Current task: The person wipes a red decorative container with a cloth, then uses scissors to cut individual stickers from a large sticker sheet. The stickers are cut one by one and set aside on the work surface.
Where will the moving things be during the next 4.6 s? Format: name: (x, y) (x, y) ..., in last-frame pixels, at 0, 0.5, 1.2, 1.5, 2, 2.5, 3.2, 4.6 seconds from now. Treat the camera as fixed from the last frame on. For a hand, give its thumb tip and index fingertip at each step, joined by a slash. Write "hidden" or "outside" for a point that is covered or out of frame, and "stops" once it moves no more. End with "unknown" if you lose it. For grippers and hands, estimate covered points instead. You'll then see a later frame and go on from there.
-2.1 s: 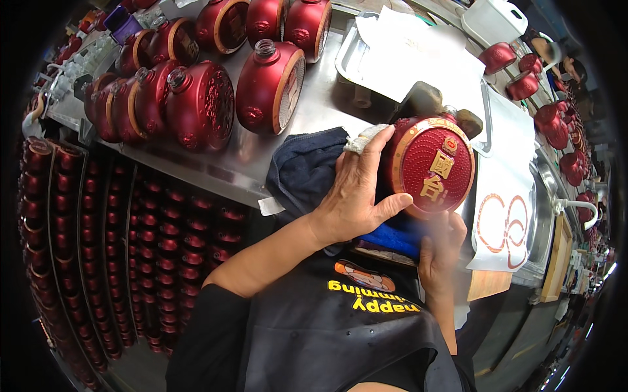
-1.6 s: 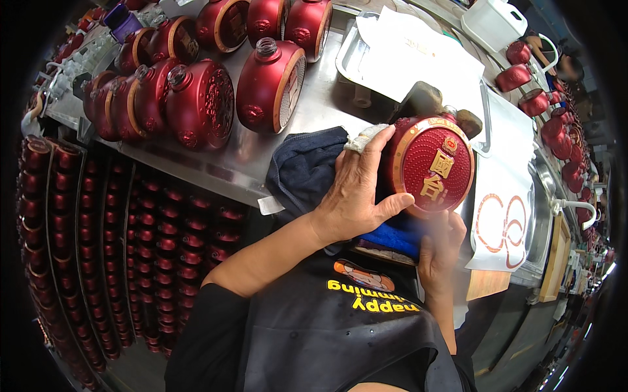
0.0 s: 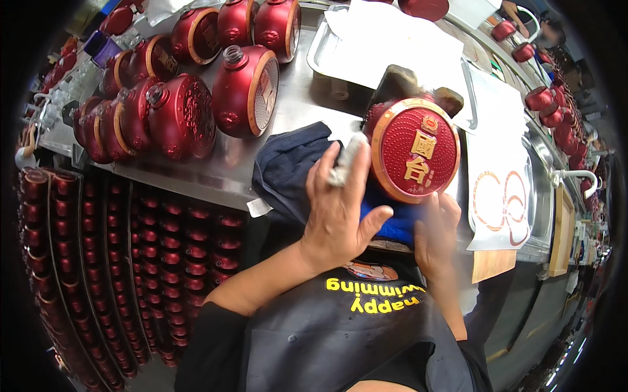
green squeegee card: hidden hidden hidden hidden hidden (440, 196) (425, 166) (382, 181)
left hand: (392, 213)/(360, 146) (382, 181)/(345, 123) (374, 179)/(329, 116) (363, 177)/(322, 116) (357, 172)/(318, 115) (412, 161)/(424, 100) (358, 201)/(342, 138) (364, 200)/(332, 147)
right hand: (421, 222)/(429, 191) (414, 218)/(423, 188) (402, 208)/(422, 173) (404, 196)/(424, 162) (405, 188)/(425, 155) (445, 190)/(453, 181) (433, 151)/(435, 147) (395, 191)/(400, 183)

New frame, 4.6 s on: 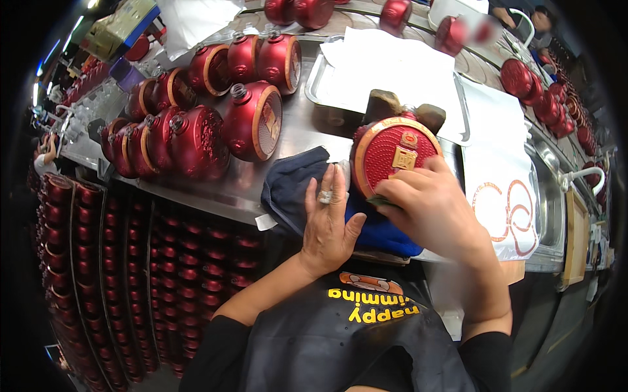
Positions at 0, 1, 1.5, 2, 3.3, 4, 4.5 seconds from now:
dark navy cloth: (289, 186) (289, 186) (289, 186) (289, 186) (370, 169) (382, 174) (372, 186)
green squeegee card: (381, 200) (443, 197) (445, 189) (452, 190) (468, 213) (435, 206) (425, 195)
left hand: (366, 219)/(336, 171) (369, 231)/(348, 168) (395, 216)/(410, 178) (303, 179)/(302, 154) (350, 186)/(361, 170) (372, 173)/(381, 159) (357, 214)/(379, 194)
right hand: (394, 208)/(396, 201) (445, 191)/(448, 183) (448, 185)/(447, 179) (458, 188)/(456, 182) (476, 207)/(474, 197) (439, 202)/(440, 192) (428, 187)/(431, 182)

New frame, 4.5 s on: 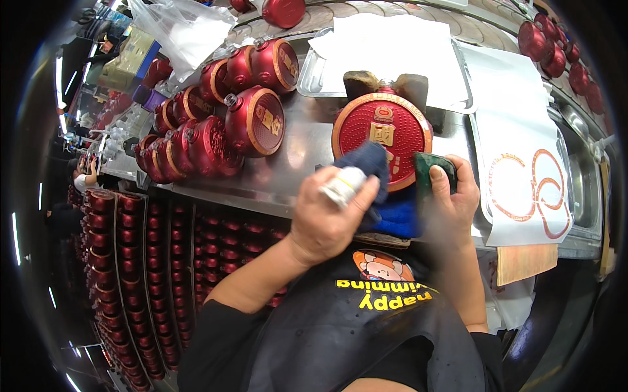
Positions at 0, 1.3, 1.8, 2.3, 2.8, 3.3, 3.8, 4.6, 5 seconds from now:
round red bottle with gold characters: (382, 139) (382, 139) (410, 159) (428, 193) (178, 247) (145, 201) (163, 188) (180, 252) (297, 151)
dark navy cloth: (366, 171) (335, 159) (294, 219) (294, 219) (294, 219) (294, 219) (294, 219) (313, 169) (431, 113)
green squeegee card: (434, 176) (461, 202) (448, 201) (480, 208) (462, 179) hidden hidden hidden hidden
left hand: (360, 200)/(376, 179) (335, 177)/(342, 159) (390, 99)/(400, 101) (453, 161)/(433, 139) (150, 226)/(153, 215) (122, 191)/(124, 194) (140, 185)/(141, 183) (169, 249)/(170, 228) (298, 143)/(284, 128)
right hand: (434, 167)/(440, 162) (466, 197)/(470, 188) (466, 198)/(460, 165) (488, 196)/(489, 168) (479, 153)/(466, 129) (471, 129)/(457, 107) (469, 149)/(456, 125) (391, 136)/(389, 122) (530, 103)/(516, 80)

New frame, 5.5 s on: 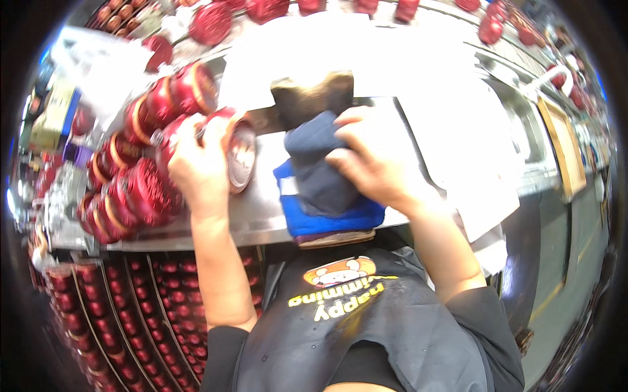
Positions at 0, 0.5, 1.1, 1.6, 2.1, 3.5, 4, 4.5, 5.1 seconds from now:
round red bottle with gold characters: (230, 152) (231, 159) (226, 127) stops
dark navy cloth: (322, 165) (329, 175) (316, 86) stops
left hand: (215, 121)/(202, 118) (223, 134)/(200, 129) (309, 202)/(307, 199) (311, 218)/(312, 213) (389, 278)/(401, 266) (405, 122)/(391, 101) (380, 89)/(366, 92) (398, 101)/(385, 99) (442, 184)/(440, 169)
right hand: (337, 163)/(341, 132) (360, 173)/(361, 138) (389, 190)/(394, 163) (401, 192)/(409, 173) (393, 254)/(399, 244) (447, 132)/(433, 120) (444, 113)/(436, 113) (429, 106)/(427, 107) (426, 173)/(429, 165)

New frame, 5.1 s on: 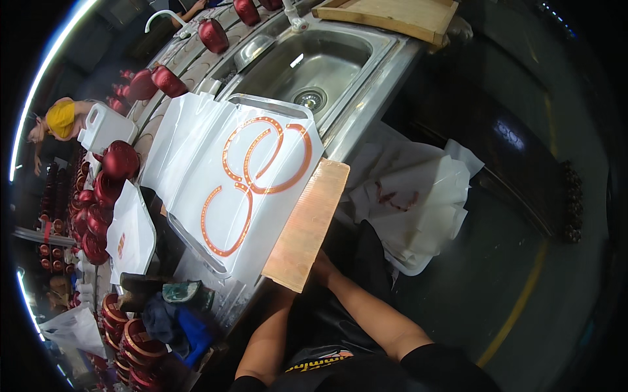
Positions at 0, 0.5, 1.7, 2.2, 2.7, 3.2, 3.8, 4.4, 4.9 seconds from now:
stack of gold-character sticker sheets: hidden (320, 269) (355, 291) (344, 290) (351, 299) (335, 310) (327, 301) (341, 295) (342, 292)
left hand: (312, 255)/(304, 242) (275, 291)/(266, 283) (272, 291)/(278, 283) (234, 287)/(239, 273) (248, 304)/(255, 294) (244, 311)/(250, 298) (251, 319)/(255, 303) (257, 317)/(260, 296) (256, 316)/(259, 300)
right hand: (296, 253)/(300, 238) (356, 245)/(355, 232) (505, 286)/(490, 268) (490, 280)/(493, 261) (466, 308)/(471, 289) (458, 310)/(459, 301) (455, 311)/(459, 292) (451, 312)/(458, 291) (443, 303)/(447, 286)

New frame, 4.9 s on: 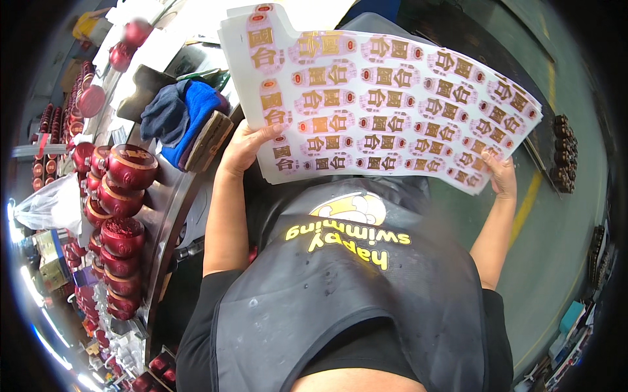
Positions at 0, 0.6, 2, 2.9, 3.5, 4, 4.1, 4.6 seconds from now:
stack of gold-character sticker sheets: (381, 106) (365, 102) (147, 128) (132, 211) (133, 266) (122, 259) (111, 251) (86, 238)
left hand: (277, 129)/(281, 115) (268, 128)/(274, 114) (147, 273)/(128, 249) (151, 388)/(125, 371) (116, 324)/(103, 312) (141, 318)/(125, 311) (142, 314)/(125, 307) (137, 309)/(126, 297)
right hand: (483, 154)/(485, 137) (479, 147)/(482, 124) outside (95, 35)/(85, 20) (106, 135)/(94, 114) (126, 160)/(116, 131) (133, 165)/(123, 146) (144, 161)/(131, 151)

